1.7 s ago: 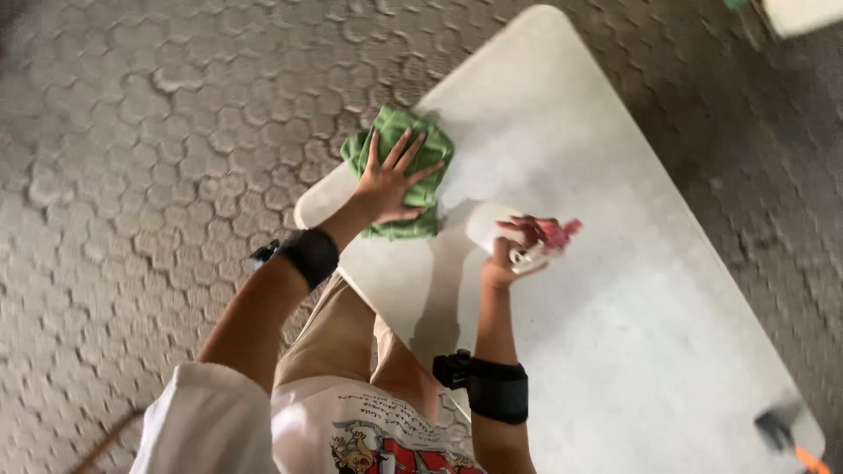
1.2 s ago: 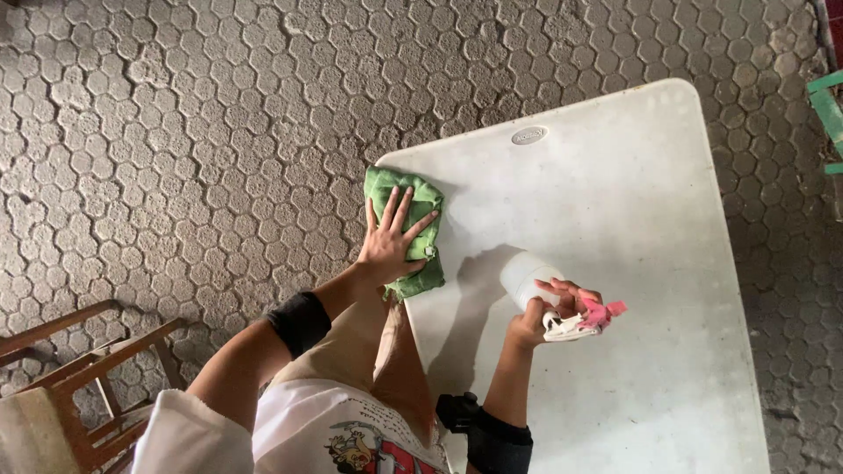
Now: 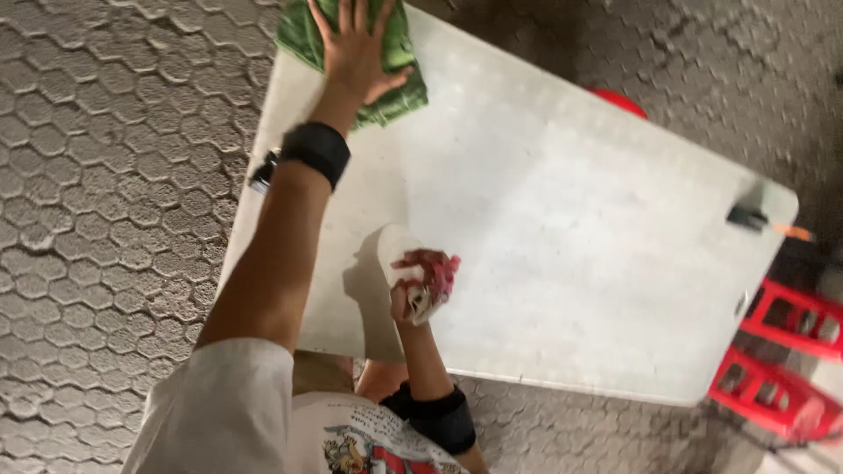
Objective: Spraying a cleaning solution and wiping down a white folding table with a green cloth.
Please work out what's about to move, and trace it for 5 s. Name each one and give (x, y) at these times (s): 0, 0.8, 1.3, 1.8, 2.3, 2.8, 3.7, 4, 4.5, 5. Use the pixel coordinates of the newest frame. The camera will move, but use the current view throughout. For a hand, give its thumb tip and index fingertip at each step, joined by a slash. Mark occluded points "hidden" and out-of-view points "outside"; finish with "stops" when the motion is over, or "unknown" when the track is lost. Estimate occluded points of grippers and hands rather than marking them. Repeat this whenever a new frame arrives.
green cloth: (358, 55) (324, 190) (290, 194) (297, 174) (341, 94) (349, 53) (297, 214) (287, 203) (286, 202) (300, 175)
white spray bottle with pink nozzle: (414, 269) (419, 276) (375, 291) (385, 272) (416, 248) (420, 241) (424, 240) (432, 247) (427, 256) (427, 239)
left hand: (409, 69)/outside (360, 233)/(367, 169) (329, 238)/(330, 182) (341, 227)/(342, 139) (386, 141)/(375, 55) (392, 110)/(391, 17) (332, 255)/(336, 195) (327, 232)/(323, 188) (334, 234)/(323, 180) (349, 212)/(332, 136)
right hand: (411, 261)/(421, 248) (406, 274)/(431, 256) (365, 285)/(399, 270) (377, 268)/(402, 254) (409, 252)/(436, 236) (410, 245)/(437, 229) (410, 230)/(439, 223) (417, 236)/(443, 230) (413, 247)/(439, 239) (420, 233)/(451, 216)

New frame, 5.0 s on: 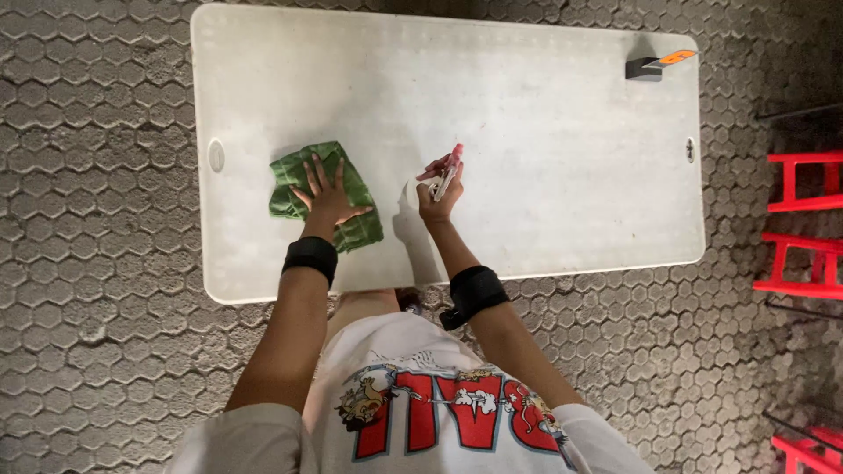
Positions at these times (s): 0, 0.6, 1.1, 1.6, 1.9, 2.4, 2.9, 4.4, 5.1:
green cloth: (324, 195) (330, 110) (328, 97) (351, 183) (356, 226) (352, 225) (361, 240) (376, 158) (393, 218)
white spray bottle with pink nozzle: (436, 180) (428, 145) (433, 149) (469, 173) (480, 189) (485, 196) (487, 265) (474, 183) (469, 179)
left hand: (373, 209)/(338, 156) (381, 129)/(343, 77) (374, 130)/(352, 64) (391, 213)/(374, 153) (399, 246)/(377, 198) (392, 245)/(380, 207) (407, 263)/(385, 206) (393, 176)/(383, 137) (437, 244)/(412, 189)
right hand: (428, 179)/(444, 150) (419, 149)/(436, 126) (422, 151)/(442, 128) (458, 174)/(477, 153) (466, 185)/(483, 168) (470, 202)/(477, 180) (475, 244)/(470, 242) (476, 183)/(470, 163) (467, 169)/(463, 162)

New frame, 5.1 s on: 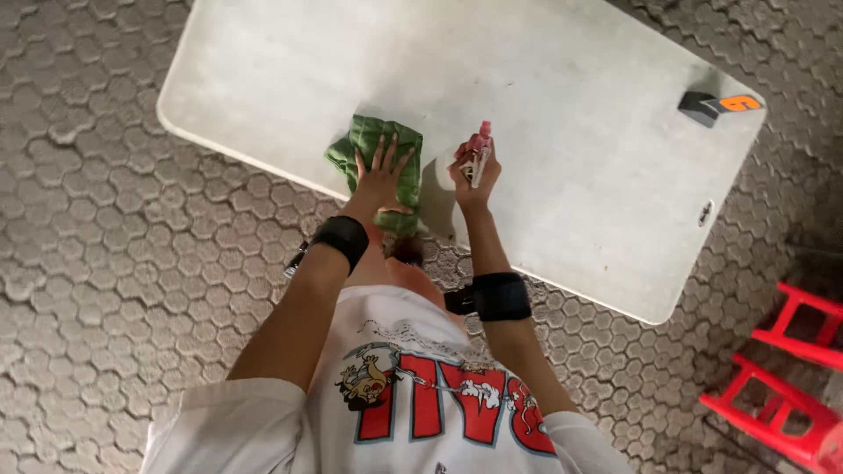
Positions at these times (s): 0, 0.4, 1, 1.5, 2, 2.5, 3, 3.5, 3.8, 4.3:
green cloth: (379, 169) (368, 165) (384, 121) (419, 31) (429, 15) (378, 163) (345, 121) (325, 61) (312, 14) (317, 51)
white spray bottle with pink nozzle: (469, 161) (470, 162) (493, 137) (511, 94) (536, 82) (472, 138) (445, 110) (434, 105) (421, 90) (435, 89)
left hand: (411, 216)/(412, 149) (412, 198)/(398, 144) (432, 137)/(394, 81) (468, 42)/outside (468, 64)/outside (426, 183)/(396, 127) (401, 127)/(339, 77) (385, 68)/(318, 12) (375, 27)/outside (371, 83)/(325, 9)
right hand: (470, 149)/(471, 140) (459, 156)/(473, 137) (483, 127)/(504, 110) (509, 99)/(526, 81) (539, 76)/(559, 58) (465, 140)/(470, 108) (436, 116)/(441, 86) (429, 110)/(432, 87) (409, 96)/(419, 76) (424, 103)/(432, 77)

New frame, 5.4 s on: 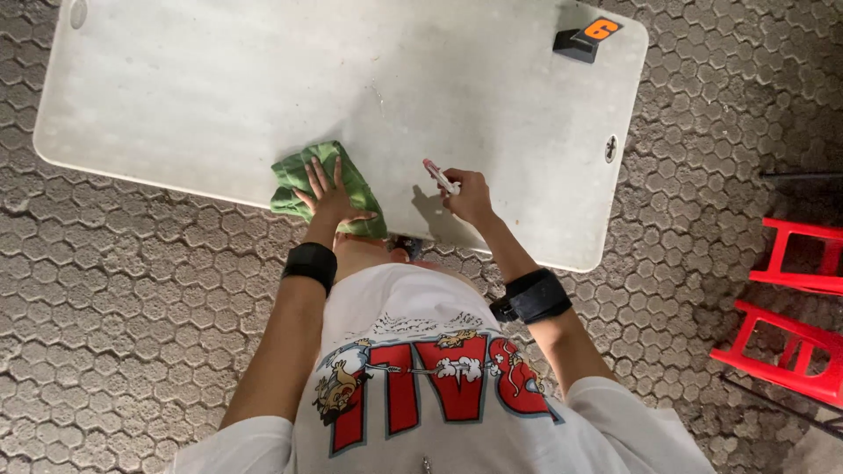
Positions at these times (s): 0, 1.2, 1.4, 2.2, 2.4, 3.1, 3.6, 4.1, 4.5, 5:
green cloth: (325, 188) (356, 69) (362, 42) (369, 175) (368, 179) (368, 186) (372, 188) (381, 160) (388, 113) (396, 105)
white spray bottle with pink nozzle: (448, 188) (447, 159) (449, 156) (462, 163) (460, 171) (512, 255) (517, 236) (507, 211) (507, 202) (502, 192)
left hand: (376, 217)/(334, 156) (402, 88)/(356, 37) (403, 77)/(380, 13) (387, 222)/(405, 156) (398, 229)/(399, 169) (407, 228)/(394, 170) (407, 224)/(390, 158) (423, 182)/(385, 125) (423, 133)/(397, 80) (413, 141)/(423, 77)
right hand: (445, 199)/(438, 184) (437, 162)/(447, 138) (442, 155)/(453, 133) (454, 157)/(461, 143) (447, 172)/(457, 153) (508, 233)/(504, 227) (517, 221)/(513, 203) (505, 208)/(505, 203) (508, 199)/(507, 188) (502, 188)/(502, 178)

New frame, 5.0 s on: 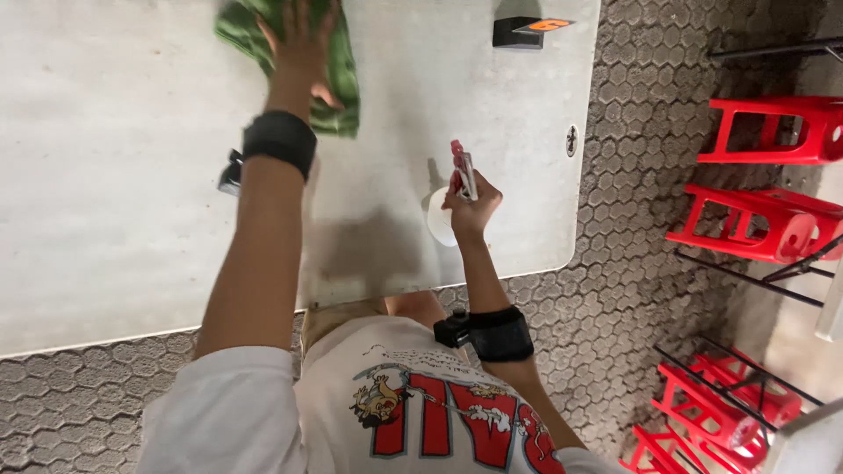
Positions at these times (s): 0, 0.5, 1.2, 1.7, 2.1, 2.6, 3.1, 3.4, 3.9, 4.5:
green cloth: (300, 55) (350, 178) (323, 195) (327, 195) (332, 158) (359, 80) (351, 81) (369, 155) (364, 188) (353, 205)
white spray bottle with pink nozzle: (452, 199) (443, 198) (444, 211) (447, 218) (446, 200) (441, 182) (453, 193) (476, 192) (482, 195) (466, 219)
left hand: (336, 101)/(328, 5) (376, 221)/(387, 151) (376, 221)/(352, 172) (367, 230)/(352, 161) (380, 192)/(354, 118) (395, 82)/(361, 40) (395, 120)/(377, 40) (402, 202)/(405, 131) (406, 223)/(397, 172) (397, 206)/(389, 175)
right hand: (451, 193)/(450, 182) (435, 206)/(437, 184) (442, 203)/(446, 192) (440, 212)/(447, 197) (441, 189)/(445, 177) (432, 182)/(451, 157) (440, 192)/(458, 174) (464, 183)/(475, 174) (481, 184)/(489, 178) (461, 209)/(466, 202)

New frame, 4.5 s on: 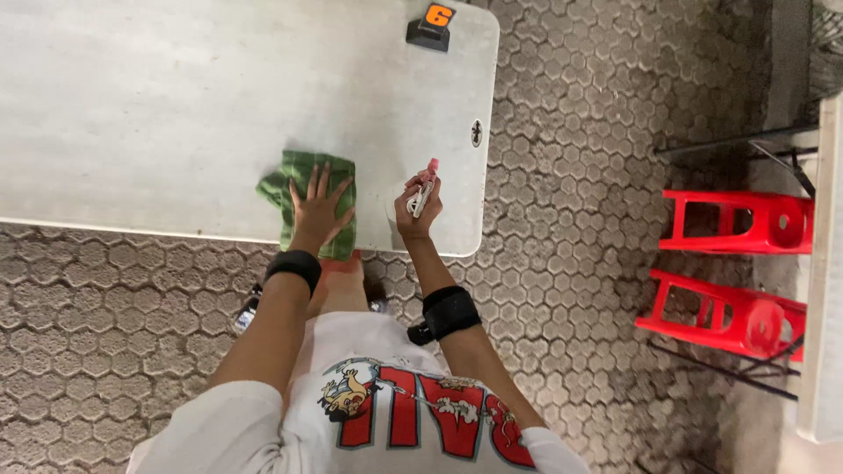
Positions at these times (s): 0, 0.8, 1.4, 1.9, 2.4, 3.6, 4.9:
green cloth: (311, 200) (338, 126) (334, 122) (334, 218) (326, 213) (357, 126) (398, 176)
white spray bottle with pink nozzle: (416, 195) (405, 177) (404, 167) (438, 228) (440, 233) (451, 185) (381, 220)
left hand: (355, 208)/(349, 175) (370, 118)/(355, 112) (369, 127)/(367, 104) (372, 231)/(378, 202) (367, 223)/(367, 195) (393, 124)/(387, 96) (398, 212)/(401, 178)
right hand: (411, 181)/(416, 177) (400, 191)/(418, 162) (391, 169)/(408, 150) (451, 211)/(445, 208) (457, 217)/(448, 211) (444, 185)/(449, 179) (363, 221)/(379, 199)

